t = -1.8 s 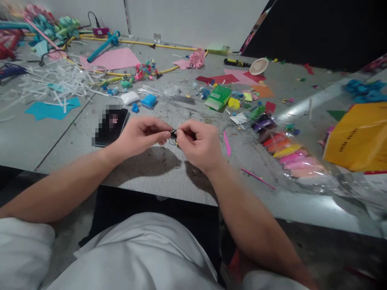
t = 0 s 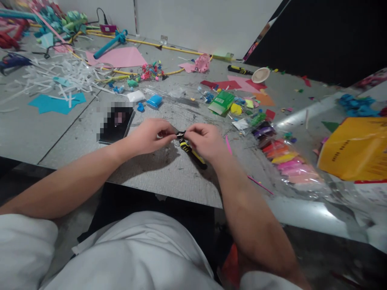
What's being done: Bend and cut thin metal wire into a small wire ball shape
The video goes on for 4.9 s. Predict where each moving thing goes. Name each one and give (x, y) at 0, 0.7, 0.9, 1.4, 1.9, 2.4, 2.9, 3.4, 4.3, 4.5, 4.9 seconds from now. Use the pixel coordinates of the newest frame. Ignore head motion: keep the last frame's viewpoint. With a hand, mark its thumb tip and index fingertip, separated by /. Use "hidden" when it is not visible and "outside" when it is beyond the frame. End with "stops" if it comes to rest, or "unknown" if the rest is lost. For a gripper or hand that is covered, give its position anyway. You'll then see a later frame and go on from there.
black and yellow snips: (185, 146) (187, 142) (191, 135) (210, 120) (204, 125) (202, 145) (199, 152) (198, 153) (198, 155) (204, 146) (200, 140)
short thin metal wire: (180, 135) (158, 124) (159, 122) (162, 126) (168, 132) (175, 141) hidden hidden hidden (171, 141) (173, 135)
left hand: (176, 136)/(169, 137) (152, 125)/(148, 126) (153, 123)/(149, 123) (160, 114)/(153, 116) (168, 122)/(177, 118) (165, 156)/(186, 131) (195, 136)/(194, 132) (188, 146)/(185, 139) (168, 142)/(169, 158) (170, 137)/(174, 143) (176, 133)/(175, 139)
right hand: (185, 132)/(187, 136) (193, 157)/(195, 145) (195, 149)/(196, 141) (199, 127)/(205, 125) (194, 137)/(198, 132) (200, 152)/(194, 138) (198, 154)/(192, 144) (197, 154)/(191, 146) (196, 155)/(191, 148) (197, 155)/(201, 133) (186, 149)/(201, 138)

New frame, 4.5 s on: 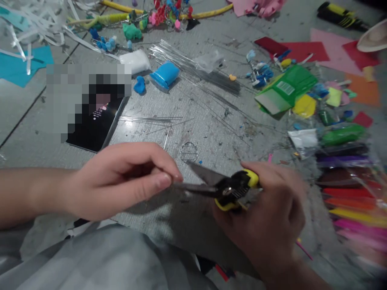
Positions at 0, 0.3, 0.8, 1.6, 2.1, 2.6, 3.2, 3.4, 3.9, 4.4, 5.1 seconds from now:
black and yellow snips: (232, 191) (228, 184) (220, 188) (210, 195) (213, 202) (211, 207) (210, 216) (211, 212) (222, 206) (226, 204) (226, 204)
short thin metal wire: (171, 182) (177, 171) (171, 182) (173, 187) (164, 205) hidden hidden hidden (162, 213) (168, 209) (170, 208)
left hand: (171, 173)/(176, 188) (183, 174)/(181, 176) (181, 185)/(191, 191) (177, 185)/(169, 193) (171, 210)/(169, 208) (172, 214)/(164, 212) (163, 225)/(164, 225) (164, 229)/(163, 224) (204, 241)/(194, 200) (167, 220)/(167, 219) (168, 219)/(164, 212)
right hand: (212, 187)/(231, 161) (198, 185)/(228, 167) unknown

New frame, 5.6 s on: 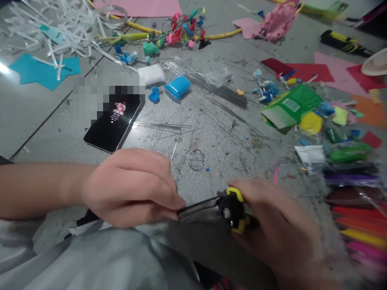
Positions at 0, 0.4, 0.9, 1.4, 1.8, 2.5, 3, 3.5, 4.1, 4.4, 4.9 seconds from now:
black and yellow snips: (232, 210) (234, 212) (238, 211) (237, 212) (236, 214) (241, 213) (236, 222) (241, 216) (235, 224) (235, 214) (234, 216)
short thin metal wire: (180, 213) (181, 212) (184, 213) (183, 211) (181, 215) (185, 215) (178, 230) (187, 220) (181, 234) (184, 214) (186, 217)
right hand: (235, 206)/(221, 193) (233, 209)/(221, 193) (237, 210)/(220, 189) (238, 205)/(218, 190) (240, 213)/(226, 201) (238, 205)/(227, 190) (233, 217)/(223, 205) (236, 207)/(225, 196) (237, 221)/(222, 208) (231, 209)/(222, 194) (233, 211)/(221, 198)

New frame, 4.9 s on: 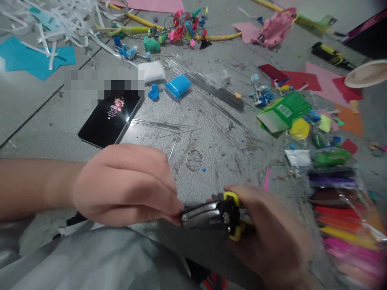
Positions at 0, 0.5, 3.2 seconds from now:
black and yellow snips: (229, 216) (226, 218) (222, 242)
short thin metal wire: (183, 217) (179, 222) (178, 229)
left hand: (171, 223)/(176, 214) (172, 224)/(173, 220) (167, 224)/(173, 226)
right hand: (227, 210)/(217, 198) (230, 216)/(217, 202) (202, 256)/(200, 231)

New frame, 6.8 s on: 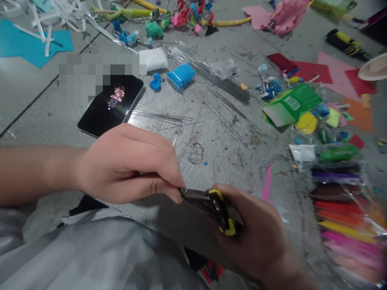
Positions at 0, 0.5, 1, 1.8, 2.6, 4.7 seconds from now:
short thin metal wire: (183, 191) (183, 194) (181, 195) (180, 203) (180, 196) (182, 200)
left hand: (184, 198)/(178, 198) (185, 200)/(180, 196) (182, 194)/(177, 199) (174, 192)/(171, 206) (180, 200)/(172, 202) (183, 209)/(177, 201)

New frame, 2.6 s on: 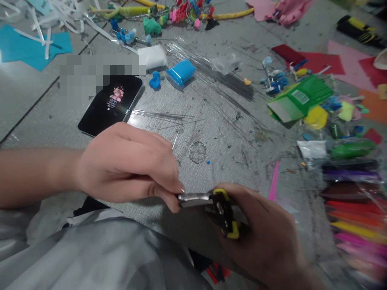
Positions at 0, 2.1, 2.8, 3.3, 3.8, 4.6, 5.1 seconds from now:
black and yellow snips: (222, 210) hidden (221, 214) (223, 218) (224, 222) (226, 214) (225, 211)
short thin metal wire: (181, 196) (182, 201) (187, 202) (183, 198) (195, 197) (193, 196) (194, 193)
left hand: (180, 201)/(172, 203) (183, 211)/(177, 202) (183, 208)/(176, 200) (183, 206)/(175, 201) (184, 203)/(176, 199) (176, 202)/(180, 199) (183, 198)/(178, 199)

